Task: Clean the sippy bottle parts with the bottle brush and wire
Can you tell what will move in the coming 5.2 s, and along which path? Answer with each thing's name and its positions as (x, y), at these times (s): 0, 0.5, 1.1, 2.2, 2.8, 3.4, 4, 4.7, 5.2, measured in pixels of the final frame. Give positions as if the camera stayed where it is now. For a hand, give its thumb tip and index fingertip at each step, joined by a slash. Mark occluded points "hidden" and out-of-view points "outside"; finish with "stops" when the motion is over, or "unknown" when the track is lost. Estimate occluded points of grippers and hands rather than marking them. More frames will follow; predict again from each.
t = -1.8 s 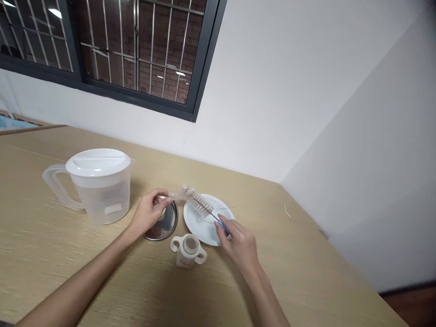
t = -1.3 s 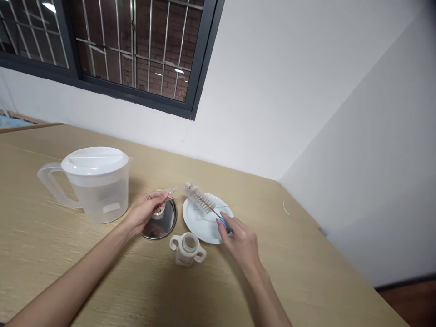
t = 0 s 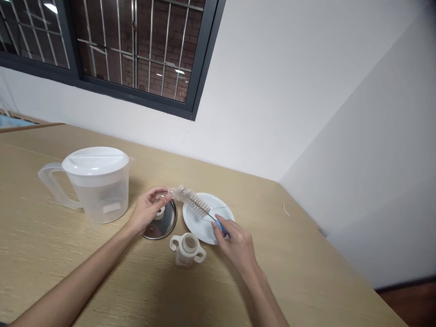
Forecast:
bottle brush with blue handle: (202, 211) (206, 209) (205, 210) (210, 206) (203, 211) (207, 208) (207, 208) (208, 207) (205, 209)
clear silicone spout: (171, 193) (170, 194) (169, 199) (171, 200) (170, 201) (171, 201) (172, 200) (172, 200) (169, 196)
left hand: (170, 196)/(168, 191) (170, 198)/(167, 194) (172, 202)/(170, 198) (175, 203)/(171, 199) (174, 205)/(171, 198) (174, 206)/(171, 196) (174, 204)/(170, 193) (173, 202)/(171, 193) (171, 197)/(166, 188)

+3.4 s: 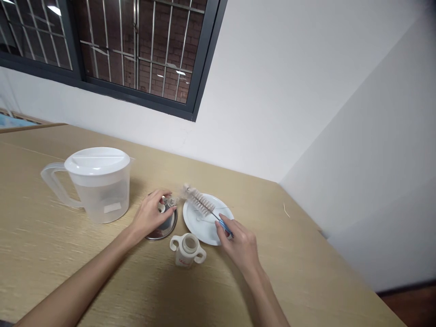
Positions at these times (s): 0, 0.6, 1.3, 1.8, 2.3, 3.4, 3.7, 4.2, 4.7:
bottle brush with blue handle: (207, 209) (207, 208) (208, 208) (205, 210) (216, 204) (241, 228) (239, 241) stops
clear silicone spout: (171, 202) (172, 200) (172, 200) (169, 196) (150, 230) stops
left hand: (174, 206)/(172, 196) (174, 205)/(170, 194) (173, 202)/(171, 193) (172, 197)/(167, 188) (164, 214)/(164, 199) (165, 202)/(162, 210) (165, 200)/(163, 204) (168, 203)/(166, 209) (166, 203)/(166, 207)
right hand: (220, 224)/(219, 216) (220, 225)/(219, 216) (220, 224)/(219, 215) (219, 225)/(218, 216) (227, 220)/(227, 213) (247, 229)/(248, 235) (242, 230)/(247, 243) (245, 208)/(237, 204) (241, 211)/(236, 213)

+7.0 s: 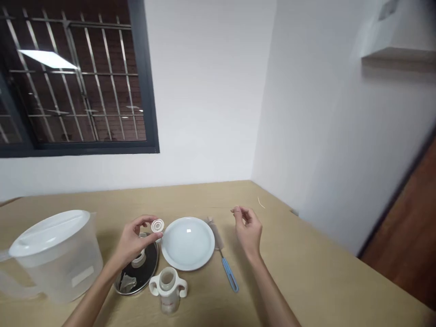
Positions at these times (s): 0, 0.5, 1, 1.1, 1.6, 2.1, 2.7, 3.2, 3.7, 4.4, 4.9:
thin wire straw brush: (219, 210) (160, 216) (154, 217) (154, 217) (145, 225) (148, 227) (149, 229) (145, 231) (144, 230) (148, 230) (148, 228)
clear straw with round white end: (156, 227) (143, 235) (145, 239) (145, 240) (148, 241) (149, 241) (151, 241) (146, 238) (146, 237) (148, 240) (148, 241)
left hand: (161, 232)/(157, 222) (144, 239)/(140, 230) (146, 245)/(142, 234) (146, 244)/(142, 234) (148, 248)/(145, 235) (150, 247)/(147, 236) (152, 247)/(147, 236) (148, 242)/(144, 232) (147, 241)/(145, 232) (149, 244)/(149, 234) (148, 246)/(149, 235)
right hand: (237, 208)/(235, 210) (178, 197)/(180, 202) (170, 201)/(171, 205) (169, 202)/(171, 206) (150, 215)/(149, 219) (149, 217)/(149, 221) (148, 220)/(147, 226) (146, 228)/(143, 234) (145, 227)/(143, 232) (147, 222)/(145, 227) (149, 218)/(148, 222)

